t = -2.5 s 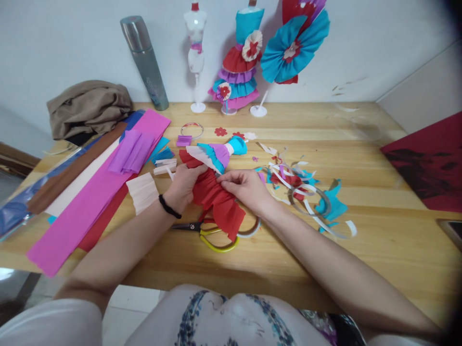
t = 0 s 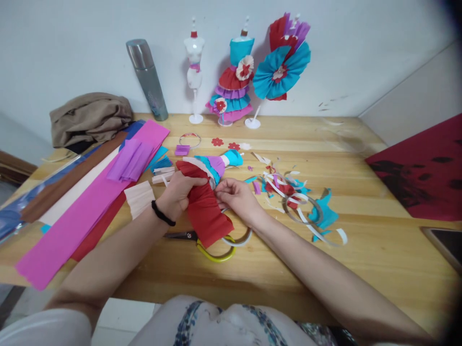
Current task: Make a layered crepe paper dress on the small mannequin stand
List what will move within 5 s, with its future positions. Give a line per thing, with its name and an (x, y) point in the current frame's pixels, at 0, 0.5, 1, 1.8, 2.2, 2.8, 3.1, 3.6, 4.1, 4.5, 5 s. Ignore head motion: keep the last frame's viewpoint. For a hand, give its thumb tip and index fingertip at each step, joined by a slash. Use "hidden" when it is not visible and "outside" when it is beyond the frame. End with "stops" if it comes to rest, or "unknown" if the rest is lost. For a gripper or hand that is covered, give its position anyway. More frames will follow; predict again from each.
right hand: (214, 196)/(217, 192) (214, 196)/(219, 189) (217, 197)/(218, 185) (213, 198)/(213, 184) (215, 197)/(212, 185) (216, 197)/(215, 186) (214, 197)/(213, 183) (215, 199)/(211, 186) (215, 198)/(206, 188) (216, 197)/(211, 188) (217, 196)/(218, 188)

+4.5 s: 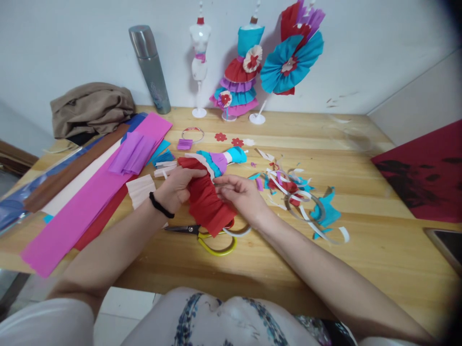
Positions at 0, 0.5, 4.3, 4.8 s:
small mannequin in blue, purple and white layered paper dress: (218, 162) (218, 162) hidden (231, 173)
thin roll of white double-sided tape: (237, 222) (237, 222) (188, 235) (183, 241)
right hand: (219, 192)/(214, 183) (219, 191)/(220, 184) (203, 225)/(197, 217) (218, 205)/(209, 212)

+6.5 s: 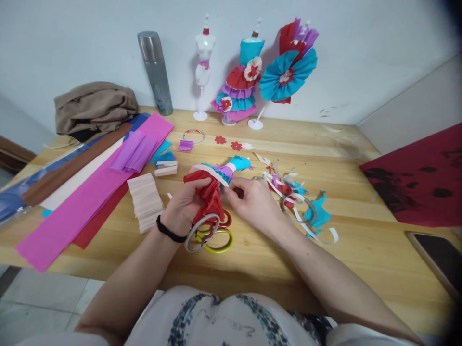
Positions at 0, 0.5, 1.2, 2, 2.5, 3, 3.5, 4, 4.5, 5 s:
pleated red crepe paper strip: (209, 199) (208, 198) (208, 202) (213, 205) (213, 204) (214, 202) (214, 203) (214, 204) (216, 210) (219, 212)
left hand: (212, 182)/(210, 180) (210, 183)/(212, 178) (210, 187)/(215, 182) (215, 191)/(220, 183) (216, 195)/(221, 184) (219, 194)/(224, 189) (216, 194)/(220, 192) (217, 195)/(223, 190) stops
right hand: (228, 190)/(232, 201) (231, 188)/(231, 199) (236, 190)/(236, 201) (239, 194)/(241, 206) (238, 195)/(238, 205) (238, 195)/(239, 205) (238, 196)/(238, 205) (238, 197)/(238, 206) (243, 197)/(241, 207) (246, 202)/(247, 212)

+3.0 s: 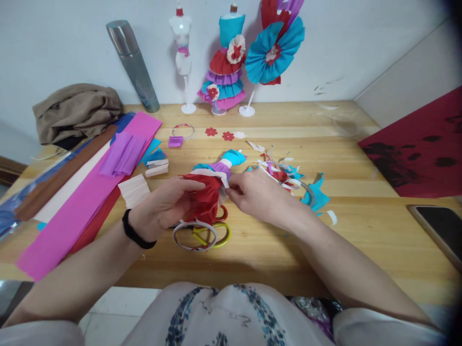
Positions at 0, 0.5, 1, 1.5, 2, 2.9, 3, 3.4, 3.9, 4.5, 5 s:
small mannequin in blue, purple and white layered paper dress: (219, 168) (219, 169) (220, 169) (220, 169) (221, 170) (219, 172) (219, 172) (222, 167) (215, 169) (205, 171) (202, 168)
pleated red crepe paper strip: (204, 199) (204, 199) (204, 200) (206, 207) (210, 208) (208, 206) (208, 206) (216, 216) (217, 218) (217, 210) (216, 206)
left hand: (209, 189)/(213, 184) (206, 190)/(210, 187) (207, 191)/(212, 185) (210, 187)/(216, 184) (208, 188)/(215, 184) (202, 184)/(207, 185) (200, 185)/(206, 186) (200, 191)/(204, 186) (192, 195)/(197, 187) (192, 193)/(198, 180) (192, 194)/(192, 184)
right hand: (231, 188)/(232, 198) (230, 189)/(231, 198) (230, 190)/(231, 199) (235, 190)/(235, 200) (239, 194)/(241, 205) (226, 165)/(217, 165) (227, 165)/(218, 165) (231, 158)/(226, 156) (192, 147)/(200, 150) unknown

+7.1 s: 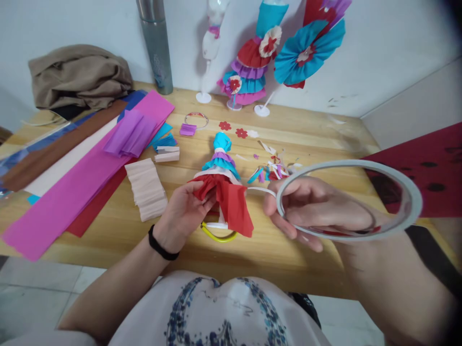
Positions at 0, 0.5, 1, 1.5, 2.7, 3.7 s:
pleated red crepe paper strip: (230, 202) (231, 203) (228, 203) (230, 203) (224, 202) (211, 203)
thin roll of white double-sided tape: (349, 201) (289, 229) (253, 228) (260, 228) (244, 240) (244, 240)
left hand: (206, 186)/(208, 177) (207, 186)/(211, 176) (209, 186)/(213, 180) (210, 186)/(214, 180) (221, 200)/(219, 185) (207, 186)/(216, 186)
right hand: (275, 215)/(268, 218) (256, 215)/(260, 224) (248, 195)/(248, 210) (250, 181)/(247, 210) (236, 202)/(235, 205) (214, 216)/(212, 213)

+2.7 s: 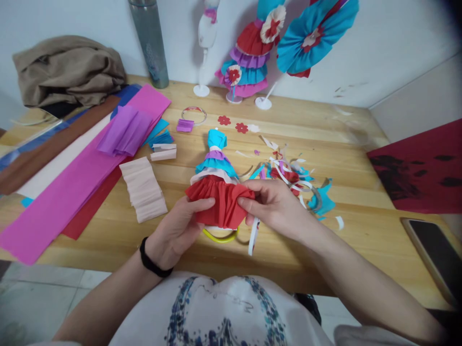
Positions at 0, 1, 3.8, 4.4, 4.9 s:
pleated red crepe paper strip: (222, 203) (209, 204) (192, 226) (204, 221) (219, 218)
left hand: (220, 201)/(218, 185) (205, 186)/(214, 186) unknown
right hand: (235, 203)/(235, 206) (212, 218)/(210, 214) (226, 204)/(204, 192) (218, 210)/(201, 199) (231, 193)/(217, 199)

